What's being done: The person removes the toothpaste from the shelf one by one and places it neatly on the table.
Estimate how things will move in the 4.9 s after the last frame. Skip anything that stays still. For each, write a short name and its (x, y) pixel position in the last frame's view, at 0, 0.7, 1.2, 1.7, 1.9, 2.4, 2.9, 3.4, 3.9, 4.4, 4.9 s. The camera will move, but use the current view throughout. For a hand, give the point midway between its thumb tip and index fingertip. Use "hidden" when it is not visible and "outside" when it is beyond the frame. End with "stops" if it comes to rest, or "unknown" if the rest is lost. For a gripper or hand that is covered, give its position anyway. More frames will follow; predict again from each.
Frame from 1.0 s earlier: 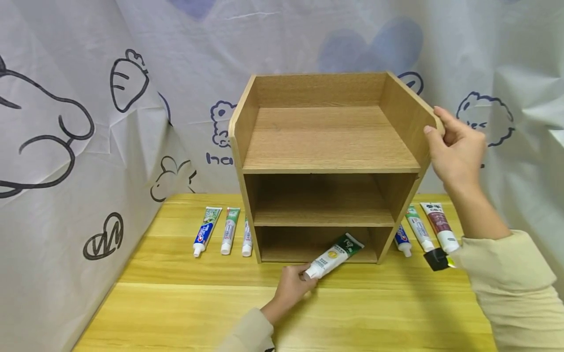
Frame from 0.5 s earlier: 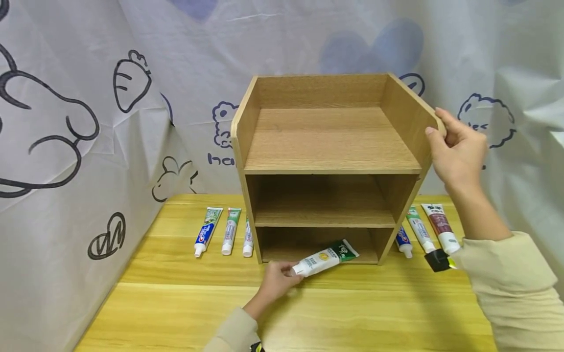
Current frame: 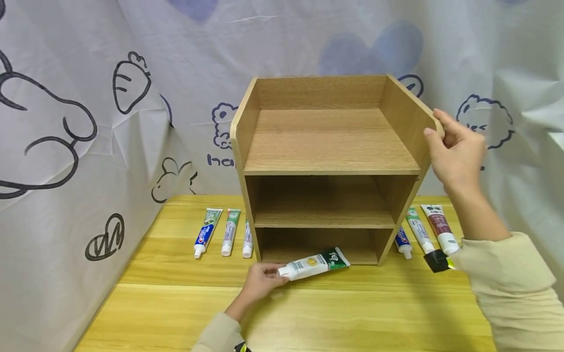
white and green toothpaste tube: (313, 264) (300, 269) (288, 268) (270, 282) (263, 284) (242, 291) (219, 277) (199, 253) (182, 238) (177, 232) (181, 229)
left hand: (285, 268) (271, 269) (257, 271) (239, 279) (232, 281) (210, 287) (187, 278) (175, 262) (169, 252) (167, 245) (173, 239)

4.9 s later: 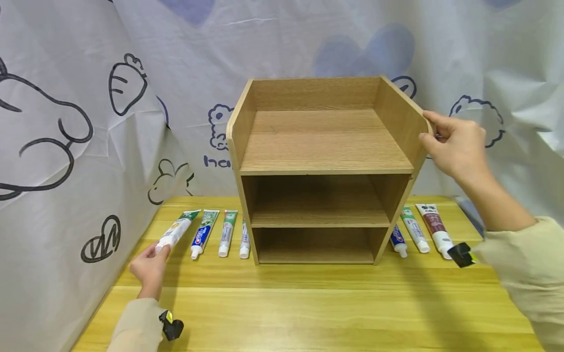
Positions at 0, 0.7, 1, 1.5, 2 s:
left hand: (168, 241) (171, 239) (171, 240) (175, 242) (180, 244)

